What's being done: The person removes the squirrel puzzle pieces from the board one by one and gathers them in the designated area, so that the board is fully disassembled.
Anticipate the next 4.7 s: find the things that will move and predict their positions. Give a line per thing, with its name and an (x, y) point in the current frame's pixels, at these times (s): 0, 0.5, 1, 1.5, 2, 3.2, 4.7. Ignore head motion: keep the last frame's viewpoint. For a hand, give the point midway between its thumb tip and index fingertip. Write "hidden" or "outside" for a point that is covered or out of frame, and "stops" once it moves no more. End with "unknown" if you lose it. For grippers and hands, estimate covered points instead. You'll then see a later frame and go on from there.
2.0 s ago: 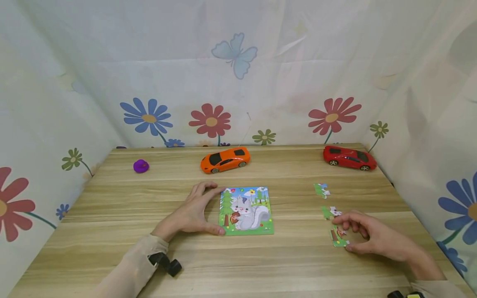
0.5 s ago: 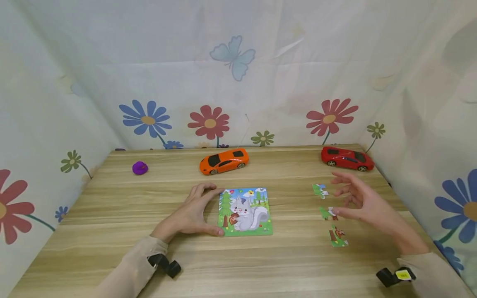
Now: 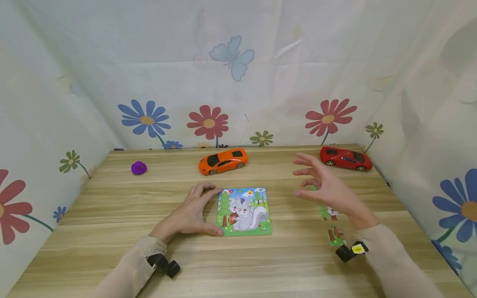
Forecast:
right hand: (288, 172) (256, 168) (241, 175) (236, 186) (235, 192) (232, 199) (236, 196)

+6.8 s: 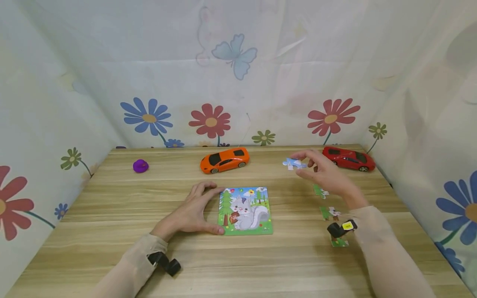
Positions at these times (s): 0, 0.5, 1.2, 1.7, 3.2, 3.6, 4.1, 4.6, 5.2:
blue sky puzzle piece with squirrel ears: (294, 164) (300, 175) (300, 189) stops
right hand: (287, 165) (294, 176) (293, 189) (293, 190) (274, 167) (252, 176) (239, 199) (239, 208) (240, 207)

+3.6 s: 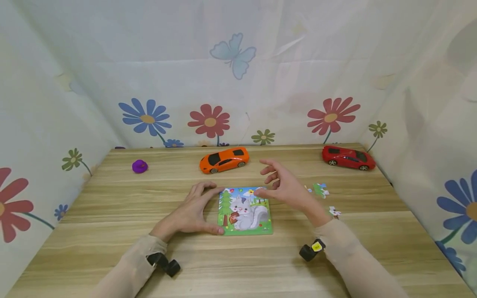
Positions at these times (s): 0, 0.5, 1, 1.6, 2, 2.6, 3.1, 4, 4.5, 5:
white squirrel face puzzle piece: (244, 207) (244, 207) (244, 207) (244, 207) (244, 206) (245, 206) (245, 204) (290, 172) (308, 174) (311, 195)
right hand: (251, 176) (239, 199) (238, 208) (239, 208) (239, 207) (242, 205) (241, 201) (284, 171) (303, 173) (303, 193)

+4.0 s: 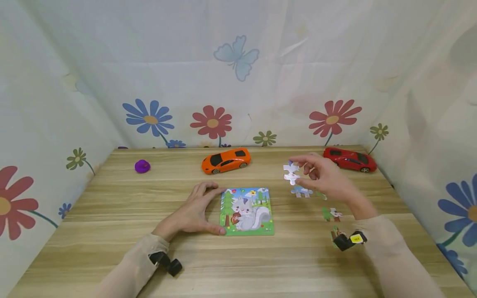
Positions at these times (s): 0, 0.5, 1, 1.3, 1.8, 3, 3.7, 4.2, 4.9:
white squirrel face puzzle piece: (291, 173) (310, 175) (312, 196) (309, 207) (308, 211) stops
right hand: (286, 172) (304, 174) (304, 194) (303, 204) (301, 208) (300, 197) (275, 177) (252, 190) (241, 211)

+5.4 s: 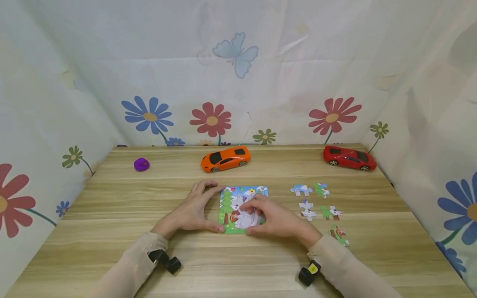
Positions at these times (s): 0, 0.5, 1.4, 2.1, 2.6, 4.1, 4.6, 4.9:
white squirrel body puzzle piece: (246, 221) (246, 221) (248, 221) (258, 201) (284, 181) (314, 234) stops
right hand: (238, 219) (236, 221) (238, 222) (250, 202) (275, 182) (303, 232) stops

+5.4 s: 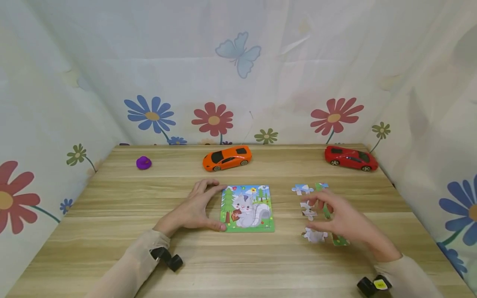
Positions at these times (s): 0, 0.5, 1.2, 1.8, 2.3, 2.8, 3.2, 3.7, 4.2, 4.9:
puzzle piece with sun and trees: (261, 193) (261, 193) (261, 193) (261, 193) (260, 194) (260, 194) (259, 193) (259, 193) (259, 194) (273, 177)
right hand: (296, 210) (270, 187) (251, 189) (250, 200) (249, 200) (250, 200) (250, 195) (251, 194) (253, 191) (267, 176)

